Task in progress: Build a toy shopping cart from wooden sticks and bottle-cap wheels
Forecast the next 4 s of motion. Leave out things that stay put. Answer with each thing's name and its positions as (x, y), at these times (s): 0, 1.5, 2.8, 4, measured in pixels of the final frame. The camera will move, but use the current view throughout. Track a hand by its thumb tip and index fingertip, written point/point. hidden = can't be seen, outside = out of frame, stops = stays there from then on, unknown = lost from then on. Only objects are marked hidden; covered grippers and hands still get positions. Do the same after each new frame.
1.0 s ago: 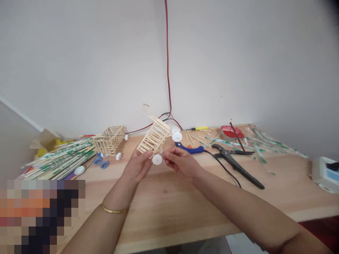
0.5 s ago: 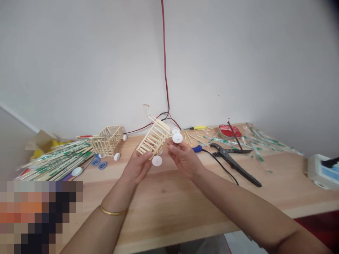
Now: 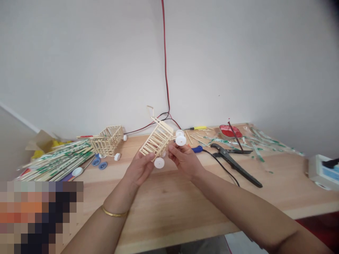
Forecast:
wooden stick cart with white wheels: (158, 140) (153, 137) (131, 128) (116, 126)
left hand: (156, 153)/(158, 141) (150, 149)/(155, 142) (127, 139)/(134, 134) (112, 137)/(122, 133)
right hand: (170, 147)/(172, 149) (165, 153)/(167, 155) (174, 146)/(172, 144) (151, 148)/(152, 150)

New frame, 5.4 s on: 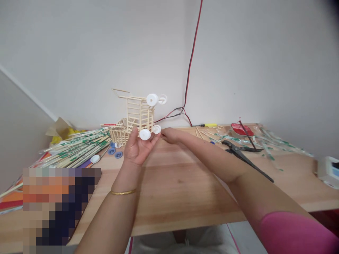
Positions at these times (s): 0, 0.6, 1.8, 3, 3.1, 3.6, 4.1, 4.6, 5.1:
wooden stick cart with white wheels: (140, 115) (146, 117) (148, 119) (150, 119) (152, 119) (156, 120) stops
left hand: (136, 125)/(143, 121) (143, 127)/(148, 125) (145, 127)/(150, 125) (148, 128)/(152, 125) (149, 129)/(153, 126) (153, 130)/(157, 127) stops

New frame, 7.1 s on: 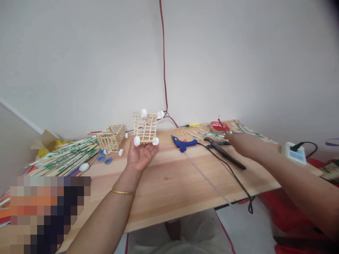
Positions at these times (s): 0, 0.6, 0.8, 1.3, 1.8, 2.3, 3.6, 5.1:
wooden stick cart with white wheels: (145, 128) (144, 128) (146, 129) (144, 129) (142, 127) (154, 133) (156, 133) hidden
left hand: (134, 135)/(147, 134) (135, 135)/(146, 131) (139, 135)/(148, 131) (138, 134)/(144, 131) (132, 134)/(144, 131) (142, 136)/(154, 134) (144, 136)/(157, 136) unknown
right hand: (228, 141)/(228, 142) (159, 136)/(158, 135) (158, 140)/(159, 136) (162, 134)/(163, 135) (180, 113)/(180, 121) (171, 124)/(168, 120) (170, 126)/(170, 124) (176, 134)/(172, 125)

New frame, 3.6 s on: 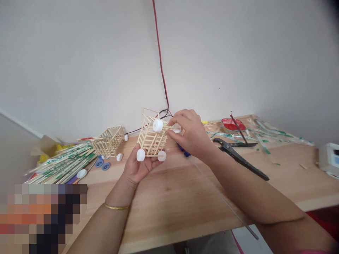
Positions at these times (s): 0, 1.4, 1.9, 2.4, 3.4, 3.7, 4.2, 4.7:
wooden stick cart with white wheels: (153, 138) hidden (149, 141) (146, 139) (140, 133) (142, 134) (142, 138) (149, 135)
right hand: (169, 130)/(169, 127) (177, 137)/(173, 127) (177, 138)/(173, 129) (177, 137)/(175, 129) (177, 124)/(175, 119) (170, 139)/(167, 117) (179, 122)/(176, 119) (191, 108)/(190, 114)

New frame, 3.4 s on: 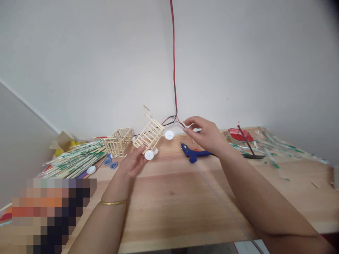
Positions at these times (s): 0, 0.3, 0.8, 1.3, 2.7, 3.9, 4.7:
wooden stick cart with white wheels: (149, 135) (152, 136) (152, 140) (158, 138) (157, 144) (142, 139) (148, 142)
left hand: (146, 145)/(149, 139) (138, 145)/(153, 140) (143, 152)/(148, 137) (154, 154)/(143, 134) (143, 149)/(139, 130) (152, 151)/(148, 137) (157, 151)/(153, 139)
right hand: (186, 130)/(184, 125) (181, 143)/(179, 123) (189, 128)/(186, 125) (202, 116)/(199, 121) (171, 155)/(167, 138) (173, 158)/(169, 141) (251, 144)/(238, 140)

